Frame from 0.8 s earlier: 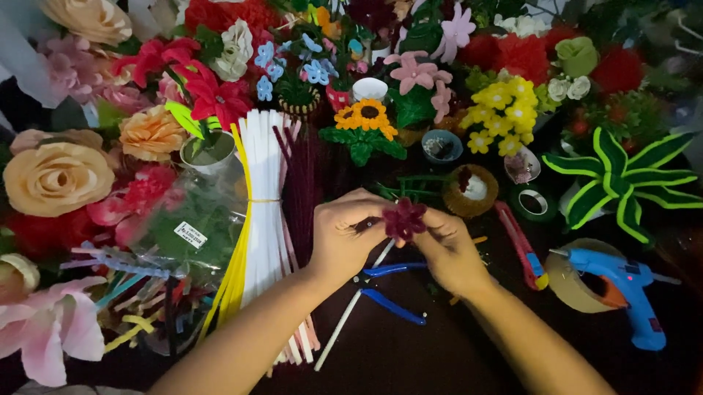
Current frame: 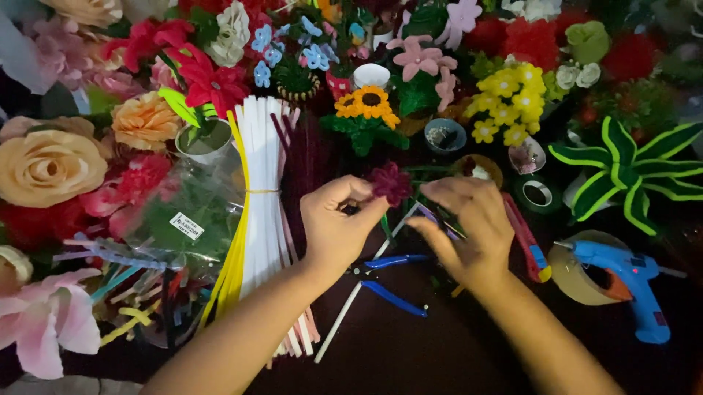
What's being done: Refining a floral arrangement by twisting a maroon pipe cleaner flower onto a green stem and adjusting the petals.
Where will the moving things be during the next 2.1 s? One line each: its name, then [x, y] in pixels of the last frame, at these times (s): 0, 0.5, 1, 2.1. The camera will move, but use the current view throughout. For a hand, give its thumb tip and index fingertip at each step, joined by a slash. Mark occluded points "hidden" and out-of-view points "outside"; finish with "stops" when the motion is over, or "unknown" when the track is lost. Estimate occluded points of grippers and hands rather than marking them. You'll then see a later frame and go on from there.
maroon pipe cleaner flower on green stem: [390, 184] [407, 201] [391, 185] [376, 168]
long white stick: [361, 284] [361, 284] [361, 284] [377, 249]
left hand: [392, 192]/[379, 196] [405, 205]/[395, 209] [396, 198]/[389, 195] [386, 177]/[380, 184]
right hand: [404, 220]/[423, 189] [415, 208]/[414, 202] [437, 194]/[440, 181] [443, 186]/[430, 183]

